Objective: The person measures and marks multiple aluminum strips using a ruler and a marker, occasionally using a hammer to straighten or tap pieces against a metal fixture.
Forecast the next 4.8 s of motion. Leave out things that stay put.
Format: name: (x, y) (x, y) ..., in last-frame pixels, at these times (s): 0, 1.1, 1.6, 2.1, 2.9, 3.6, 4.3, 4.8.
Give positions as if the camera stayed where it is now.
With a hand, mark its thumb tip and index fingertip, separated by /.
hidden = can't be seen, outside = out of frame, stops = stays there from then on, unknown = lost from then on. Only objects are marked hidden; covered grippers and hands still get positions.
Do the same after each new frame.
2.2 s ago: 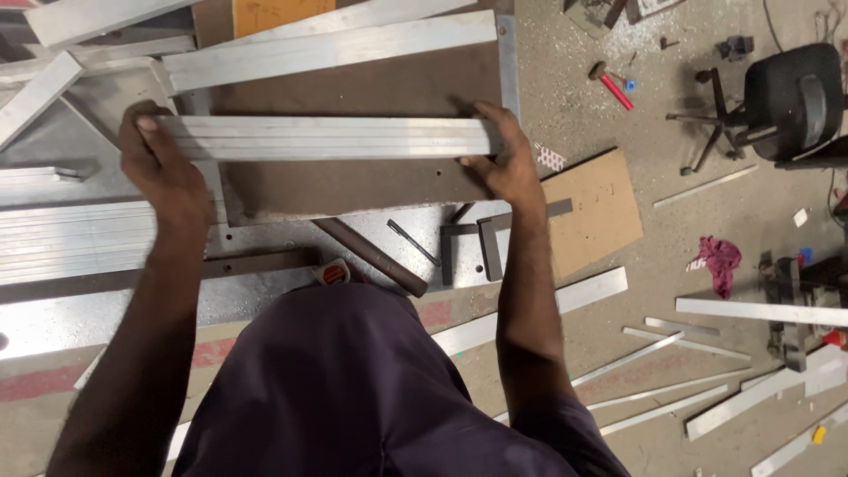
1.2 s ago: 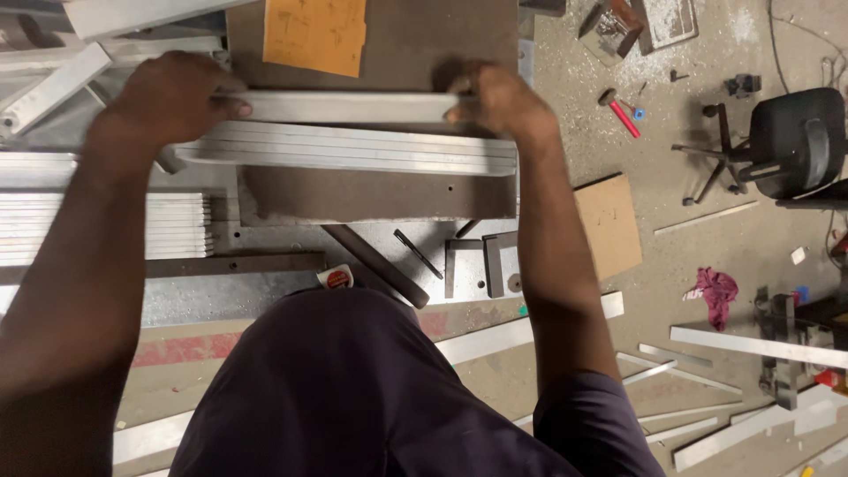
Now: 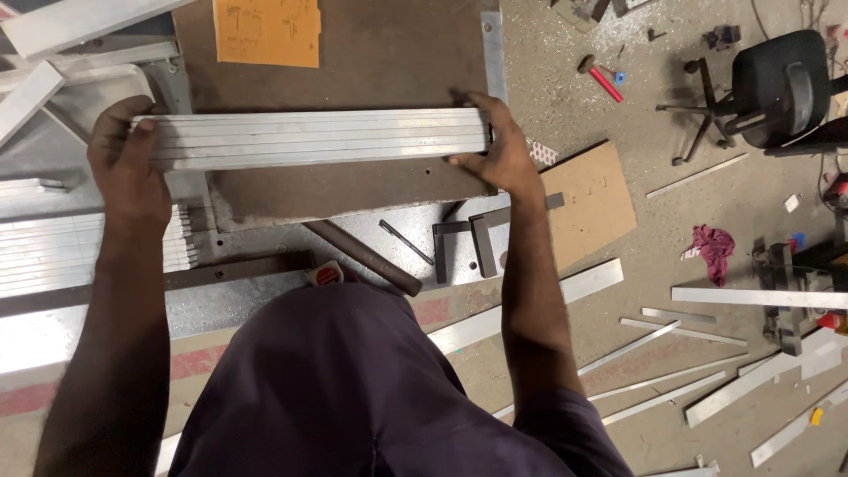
stack of aluminum strips: (315, 138) (324, 141) (315, 145) (320, 135) (318, 135) (323, 131) (314, 132) (311, 112)
flat aluminum strip: (126, 8) (126, 8) (126, 8) outside (355, 88) (333, 107) (316, 110) hidden
left hand: (147, 119)/(146, 104) (144, 123)/(165, 118) (136, 110)/(96, 84) outside (341, 97)/(339, 78) (130, 112)/(151, 104) (131, 114)/(139, 109) (159, 97)/(149, 86)
right hand: (446, 166)/(468, 92) (471, 162)/(497, 90) (466, 160)/(488, 97) (490, 127)/(490, 95) (502, 116)/(503, 82) (494, 111)/(489, 90) (465, 154)/(493, 87) (496, 149)/(527, 118)

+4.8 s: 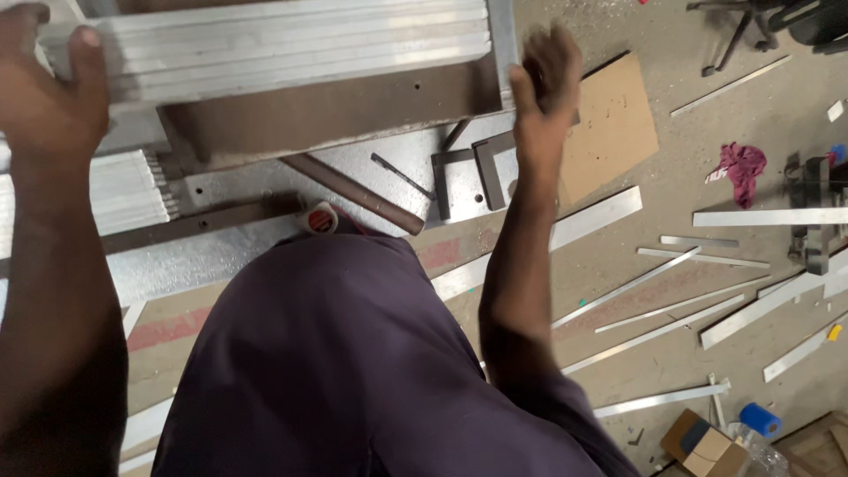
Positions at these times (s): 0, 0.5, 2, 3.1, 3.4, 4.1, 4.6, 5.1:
stack of aluminum strips: (272, 48) (295, 61) stops
narrow aluminum bar: hidden hidden (41, 24) (386, 96) (556, 47) (493, 48) (499, 40) (506, 35)
small tape measure with red label: (319, 219) (319, 219) (326, 235) (317, 222) stops
right hand: (499, 90)/(536, 49) (404, 205)/(408, 189) (360, 261)/(362, 233) (317, 199)/(308, 159) (494, 119)/(502, 107) (450, 95)/(455, 62) (450, 87)/(452, 49) (457, 91)/(462, 62)

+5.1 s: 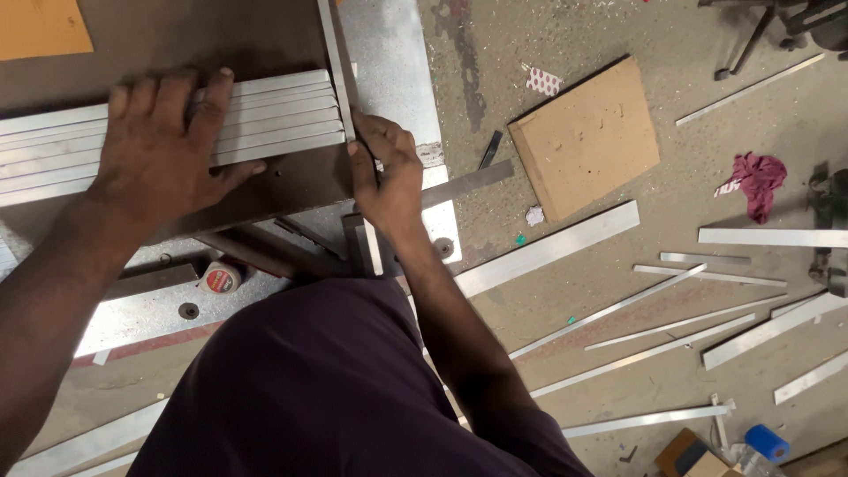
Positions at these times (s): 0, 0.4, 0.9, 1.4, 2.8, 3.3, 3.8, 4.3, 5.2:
stack of aluminum strips: (113, 144) (112, 149) (106, 141) (95, 141) (122, 142) stops
narrow aluminum bar: (346, 117) (343, 117) (339, 115) (332, 116) (388, 83) (368, 71) stops
small try square: (351, 231) (351, 231) (351, 231) (351, 231) (351, 231) (336, 222) (393, 222) (338, 152) (331, 143)
left hand: (256, 175)/(222, 77) (257, 170)/(227, 80) (258, 163)/(223, 75) (256, 162)/(212, 72) (262, 148)/(219, 64) (257, 146)/(206, 70) (262, 156)/(216, 68) (305, 175)/(285, 81) (309, 175)/(298, 130)
right hand: (354, 145)/(357, 111) (357, 144)/(348, 105) (352, 132)/(340, 98) (347, 133)/(334, 97) (406, 99)/(409, 85) (352, 216)/(346, 192) (384, 231)/(399, 211) (346, 156)/(349, 142) (335, 160)/(346, 148)

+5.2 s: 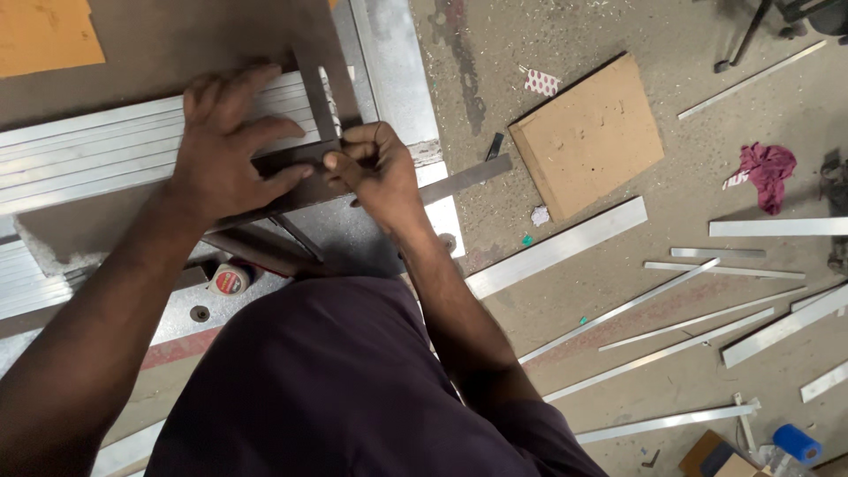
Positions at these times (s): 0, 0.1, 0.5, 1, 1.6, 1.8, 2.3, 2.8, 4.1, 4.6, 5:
small try square: (325, 138) (324, 138) (321, 137) (320, 136) (317, 141) (314, 144) (405, 253) (335, 232) (194, 325) stops
black marker pen: (297, 236) (297, 236) (297, 236) (297, 236) (297, 236) (297, 236) (297, 236) (297, 236) (229, 370) (242, 337) (198, 333)
left hand: (306, 172)/(292, 126) (303, 171)/(293, 136) (305, 171)/(293, 142) (306, 173)/(316, 134) (302, 175)/(314, 137) (297, 175)/(310, 140) unknown
right hand: (331, 156)/(341, 144) (331, 154)/(342, 144) (329, 153)/(338, 138) (328, 151)/(335, 137) (326, 151)/(335, 140) (325, 150)/(339, 127) (435, 261)/(427, 241) (348, 230)/(347, 215) (201, 408)/(211, 397) (191, 397)/(205, 364) (170, 378)/(171, 351)

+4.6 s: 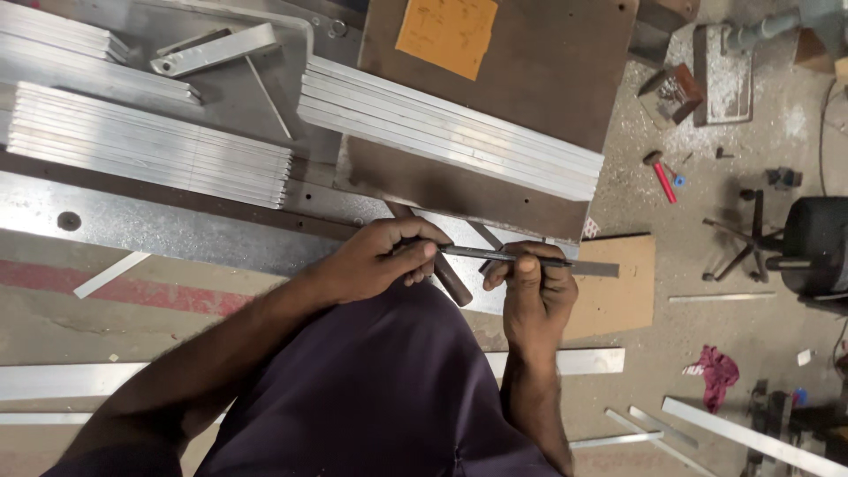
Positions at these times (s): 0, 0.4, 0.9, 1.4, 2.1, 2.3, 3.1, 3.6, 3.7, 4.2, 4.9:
black marker pen: (497, 256) (466, 241) (470, 239) (547, 247) (495, 254) (473, 251) (378, 180) (375, 188) (376, 189) (377, 185) (415, 195)
small tape measure with red label: hidden hidden hidden (394, 236) (409, 242) (434, 256) (299, 210) (301, 186) (304, 187) (307, 188) (317, 204)
left hand: (435, 251)/(450, 251) (425, 236)/(429, 241) (429, 238)/(427, 234) (392, 266)/(409, 236) (409, 263)/(429, 224) (440, 285)/(457, 243) (305, 198)/(296, 187) (307, 176)/(301, 167) (308, 176)/(302, 166) (311, 175)/(308, 168) (337, 211)/(313, 189)
right hand: (528, 264)/(514, 253) (506, 249)/(491, 237) (505, 253)/(490, 237) (568, 239)/(546, 248) (473, 248)/(472, 241) (443, 262)/(448, 234) (373, 188)/(378, 171) (382, 190)/(377, 173) (386, 191)/(381, 175) (377, 191)/(382, 174) (396, 189)/(391, 176)

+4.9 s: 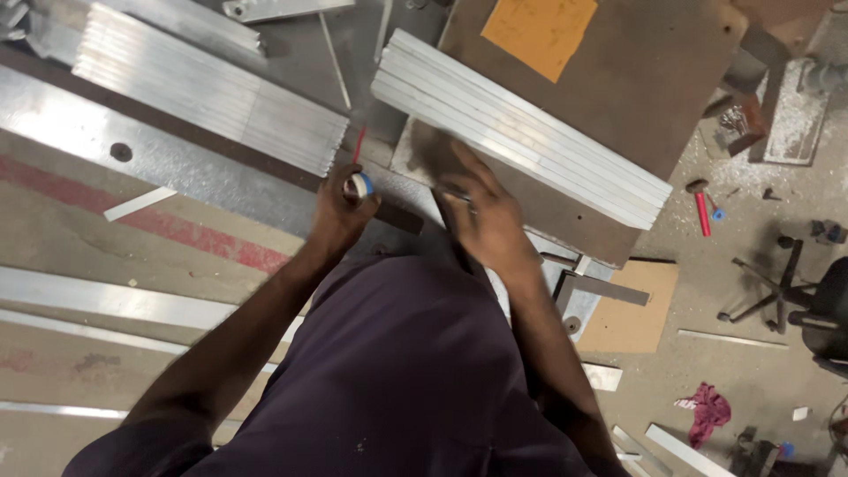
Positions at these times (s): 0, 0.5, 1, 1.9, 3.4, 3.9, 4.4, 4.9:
black marker pen: (461, 201) (484, 263) (596, 258) (365, 244) hidden hidden hidden (310, 270)
small tape measure with red label: (358, 187) (358, 181) (351, 154) (308, 201) stops
short aluminum strip: (139, 204) (139, 204) (139, 204) (139, 204) (139, 204) (118, 230) (148, 260) outside
left hand: (374, 196)/(356, 168) (361, 196)/(349, 156) (363, 172)/(350, 140) (224, 403)/(213, 394) (157, 273)/(154, 265) (192, 219)/(188, 209) (212, 254)/(213, 248) outside
right hand: (448, 195)/(445, 181) (483, 272)/(487, 261) (582, 253)/(595, 252) (360, 250)/(369, 252) (409, 252)/(420, 249) (366, 218)/(379, 217) (351, 224)/(365, 223) (287, 275)/(314, 262)

